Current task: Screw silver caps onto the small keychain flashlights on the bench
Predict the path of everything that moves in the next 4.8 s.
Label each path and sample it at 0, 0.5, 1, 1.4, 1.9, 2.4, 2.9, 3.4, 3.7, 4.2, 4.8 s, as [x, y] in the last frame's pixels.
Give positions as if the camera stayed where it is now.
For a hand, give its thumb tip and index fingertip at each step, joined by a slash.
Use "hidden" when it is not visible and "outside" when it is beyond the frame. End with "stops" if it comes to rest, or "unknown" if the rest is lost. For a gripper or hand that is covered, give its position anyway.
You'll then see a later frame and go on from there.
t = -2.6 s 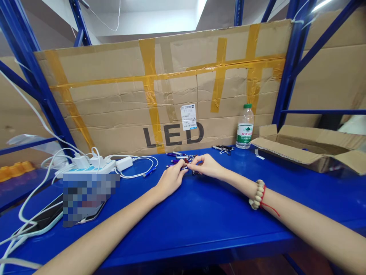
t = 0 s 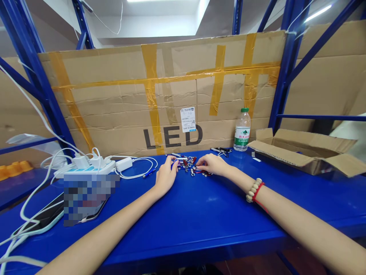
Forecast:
right hand: [198, 167]/[197, 167] [199, 165]/[199, 167] [189, 173]/[185, 166] [191, 169]/[192, 169] [195, 165]/[200, 165] [198, 167]/[198, 165] [197, 160]/[197, 157] [201, 162]/[196, 158] [200, 162]/[195, 157] [198, 161]/[196, 161] [188, 173]/[185, 172]

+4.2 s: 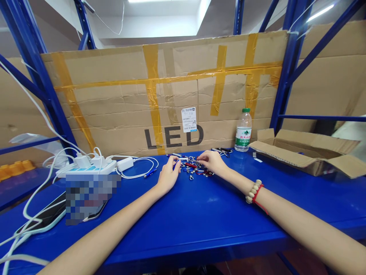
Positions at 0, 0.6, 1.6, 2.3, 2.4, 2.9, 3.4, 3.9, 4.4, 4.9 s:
small blue keychain flashlight: [174, 163] [175, 164] [183, 166] [184, 168] [184, 168] [186, 171] [185, 171] stops
silver cap with keychain clasp: [191, 177] [187, 172] [188, 167] [189, 169] stops
left hand: [180, 161]/[181, 162] [181, 162]/[181, 162] [186, 167]/[190, 162] [187, 168]/[189, 168] [188, 169]/[188, 170] [189, 172]/[190, 174] [188, 172]/[189, 174] [188, 171]/[193, 166] [188, 170]/[192, 169] [188, 169]/[192, 170]
right hand: [199, 161]/[197, 161] [189, 173]/[186, 172] [188, 165]/[187, 164] [191, 168]/[191, 167] [191, 168]/[192, 168] [191, 170]/[193, 172] [189, 170]/[191, 173] [188, 168]/[193, 173] [187, 166]/[194, 171] [190, 168]/[191, 168]

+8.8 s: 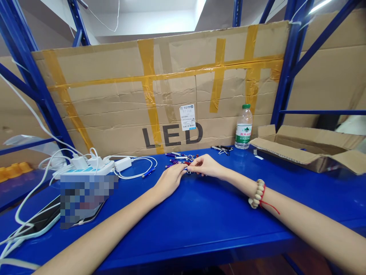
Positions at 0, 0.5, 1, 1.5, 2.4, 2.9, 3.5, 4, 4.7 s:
right hand: [186, 170]/[190, 172] [186, 169]/[192, 171] [186, 165]/[189, 166] [189, 169]/[186, 165] [187, 170]/[191, 170] [185, 164]/[186, 164] [186, 166]/[186, 165] [185, 166]/[188, 169] [185, 165]/[190, 171]

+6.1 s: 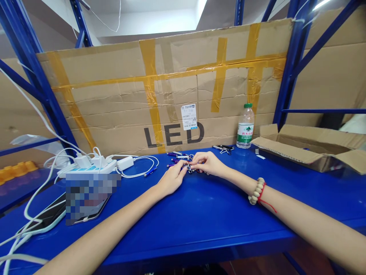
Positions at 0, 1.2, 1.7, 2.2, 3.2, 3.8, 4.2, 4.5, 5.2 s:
left hand: [187, 168]/[191, 166] [188, 170]/[188, 172] [187, 168]/[193, 167] [186, 166]/[190, 164] [187, 170]/[188, 174] [188, 170]/[189, 169] [188, 168]/[193, 163] [187, 167]/[192, 165] [187, 167]/[191, 167]
right hand: [189, 168]/[192, 168] [185, 168]/[194, 171] [186, 169]/[193, 171] [188, 166]/[188, 161] [189, 172]/[194, 172] [187, 167]/[194, 169] [186, 166]/[195, 169] [186, 167]/[193, 169] [186, 163]/[192, 169]

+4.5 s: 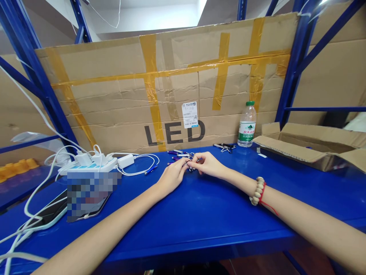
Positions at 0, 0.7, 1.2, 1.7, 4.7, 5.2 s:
left hand: [187, 166]/[193, 163] [188, 165]/[192, 165] [182, 170]/[182, 171] [177, 188]/[174, 185] [189, 212]/[173, 196] [165, 205]/[157, 197]
right hand: [187, 165]/[194, 167] [187, 161]/[193, 167] [199, 168]/[206, 173] [220, 191]/[226, 188] unknown

